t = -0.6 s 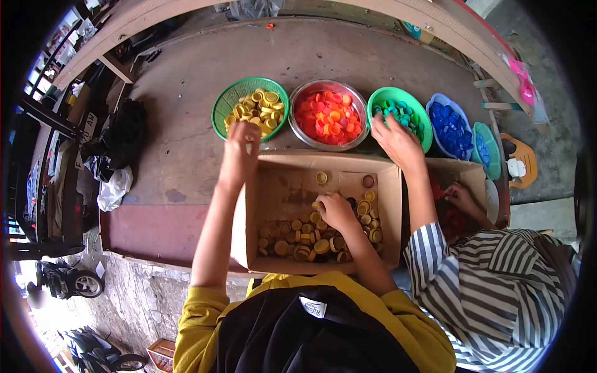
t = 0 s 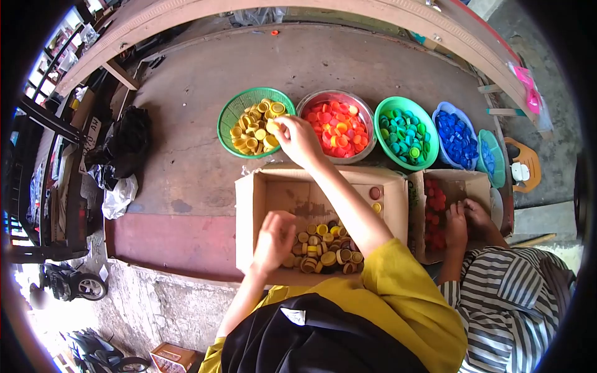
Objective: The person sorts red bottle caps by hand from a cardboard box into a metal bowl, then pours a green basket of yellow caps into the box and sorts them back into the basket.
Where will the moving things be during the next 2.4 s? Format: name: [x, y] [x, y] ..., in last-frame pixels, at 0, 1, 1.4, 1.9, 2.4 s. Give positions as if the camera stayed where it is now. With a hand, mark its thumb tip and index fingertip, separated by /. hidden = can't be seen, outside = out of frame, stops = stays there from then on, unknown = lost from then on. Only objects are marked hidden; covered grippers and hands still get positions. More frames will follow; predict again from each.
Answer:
yellow bottle cap: hidden hidden hidden [308, 225] [319, 211]
left hand: [292, 228]/[292, 217] [285, 248]/[283, 234] [292, 247]/[287, 234] [298, 228]/[297, 223] [263, 146]/[252, 124]
right hand: [274, 130]/[277, 121] [279, 155]/[276, 147] [291, 197]/[287, 189] [308, 236]/[302, 221] [316, 218]/[318, 203]

